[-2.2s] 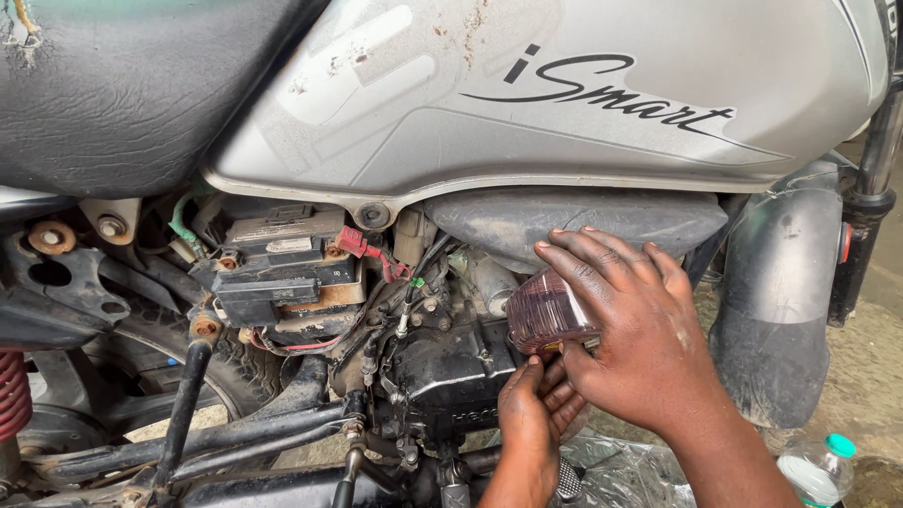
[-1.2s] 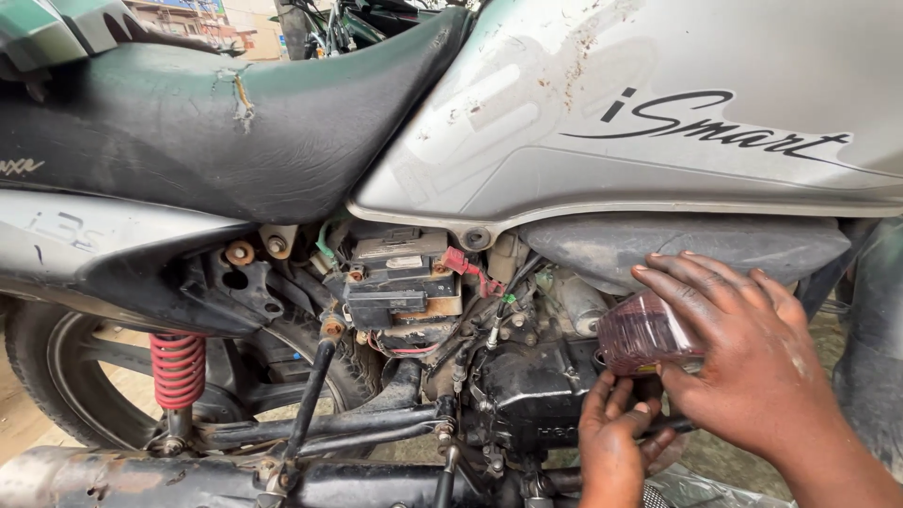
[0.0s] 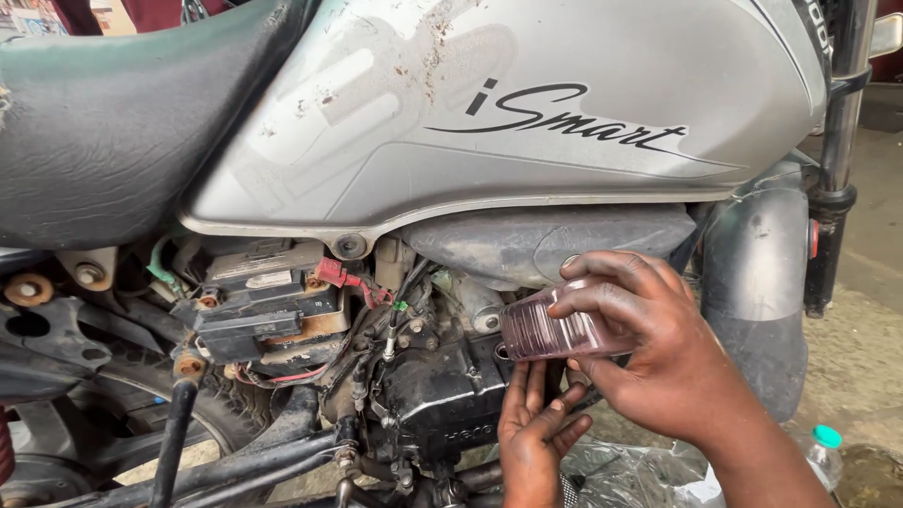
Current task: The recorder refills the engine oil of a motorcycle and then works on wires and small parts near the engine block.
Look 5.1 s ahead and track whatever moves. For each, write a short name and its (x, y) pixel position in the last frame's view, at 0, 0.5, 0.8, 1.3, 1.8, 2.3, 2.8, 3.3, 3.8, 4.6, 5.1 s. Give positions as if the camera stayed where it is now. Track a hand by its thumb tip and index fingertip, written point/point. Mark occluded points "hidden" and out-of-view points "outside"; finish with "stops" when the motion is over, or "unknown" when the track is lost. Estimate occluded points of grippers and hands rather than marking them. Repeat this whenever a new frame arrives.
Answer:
translucent ribbed engine oil bottle: (567, 322) (569, 323) (569, 321) (565, 323) (570, 324) (574, 323) (575, 325) (572, 334) (570, 331) (587, 345) (571, 350)
left hand: (558, 406)/(523, 359) (566, 408)/(522, 363) (566, 408)/(519, 367) (562, 407)/(511, 370) (567, 405)/(511, 366) (567, 401)/(516, 370) (515, 373)/(545, 367) (504, 369)/(547, 362) (510, 372)/(552, 359) (488, 374)/(531, 364) unknown
right hand: (581, 356)/(562, 315) (588, 365)/(578, 312) (583, 366)/(576, 309) (581, 368)/(567, 307) (586, 364)/(575, 313) (600, 364)/(572, 319) (587, 367)/(565, 305) (588, 379)/(572, 333) (584, 377)/(572, 327) (588, 401)/(584, 348) (583, 426)/(582, 376)

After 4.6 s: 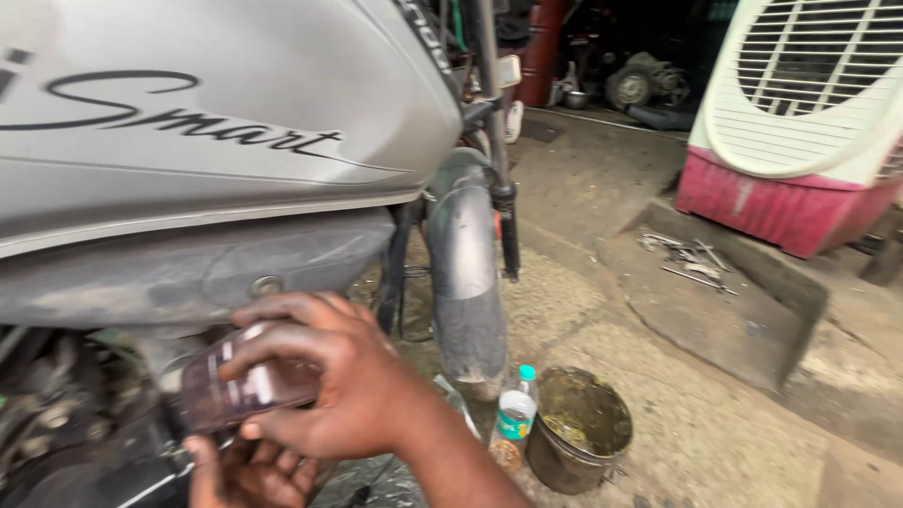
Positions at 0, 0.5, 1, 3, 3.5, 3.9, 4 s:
translucent ribbed engine oil bottle: (251, 377) (235, 388) (248, 464) hidden hidden (610, 291) (621, 271)
right hand: (262, 441)/(245, 382) (265, 471)/(255, 414) outside/(251, 464) unknown

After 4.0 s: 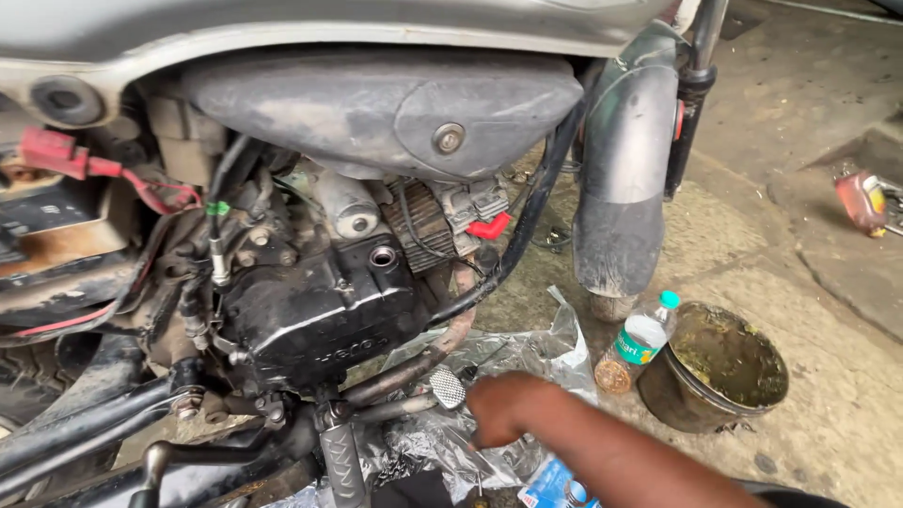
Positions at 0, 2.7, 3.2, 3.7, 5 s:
oil dipstick with black cap: hidden hidden (409, 298) hidden (354, 347)
dark wiping rag: (411, 492) hidden (335, 364) (325, 342) (365, 383)

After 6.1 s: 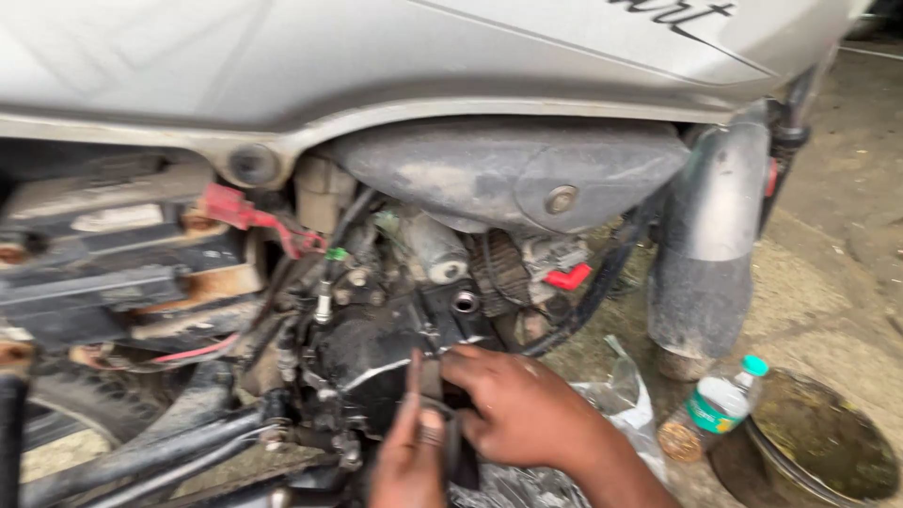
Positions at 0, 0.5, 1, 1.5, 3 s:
oil dipstick with black cap: hidden (494, 357) hidden hidden (537, 411)
dark wiping rag: (446, 426) (468, 435) (440, 393) (420, 389) (493, 357)
left hand: (426, 407)/(415, 358) (468, 438)/(475, 426) (437, 391)/(438, 361) (409, 390)/(399, 356) (444, 428)/(473, 395)
right hand: (465, 418)/(445, 377) (482, 380)/(473, 341) (508, 377)/(477, 358) (483, 379)/(457, 365) (500, 317)/(506, 317)

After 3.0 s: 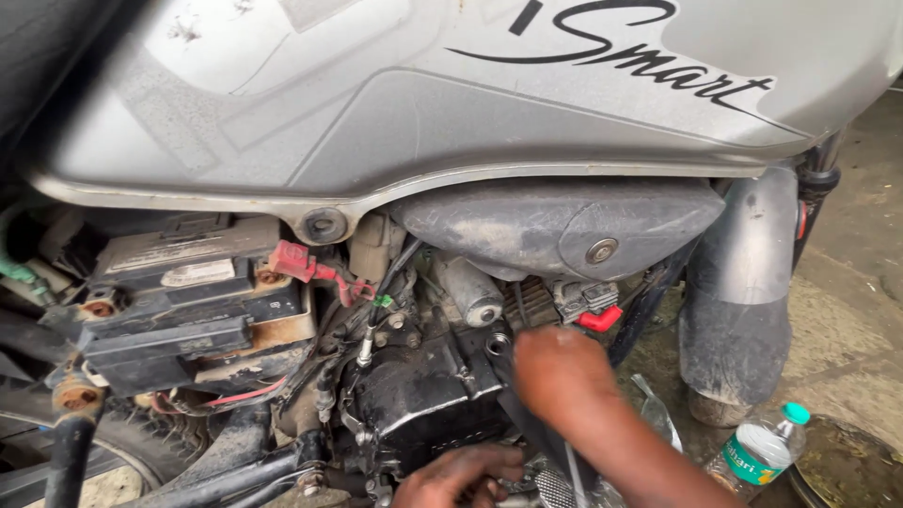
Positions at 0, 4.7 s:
dark wiping rag: (525, 406) (564, 365)
right hand: (531, 364)/(537, 364) (581, 375)/(547, 367)

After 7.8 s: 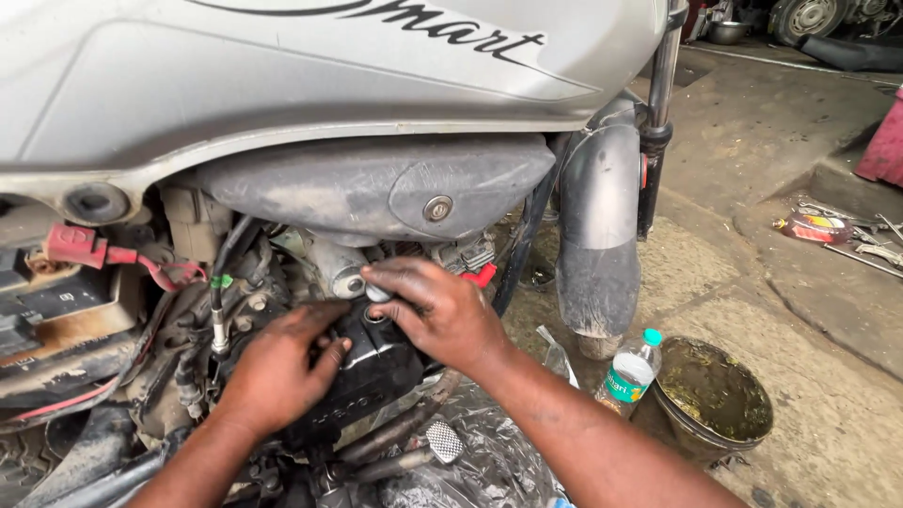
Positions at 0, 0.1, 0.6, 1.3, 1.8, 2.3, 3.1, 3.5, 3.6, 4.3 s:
right hand: (372, 309)/(364, 270) (369, 313)/(359, 275) (372, 317)/(372, 288) (348, 308)/(380, 298) (362, 288)/(371, 282) (355, 300)/(374, 289) (362, 298)/(378, 286) (360, 292)/(375, 273) (359, 301)/(375, 283) (345, 318)/(381, 299)

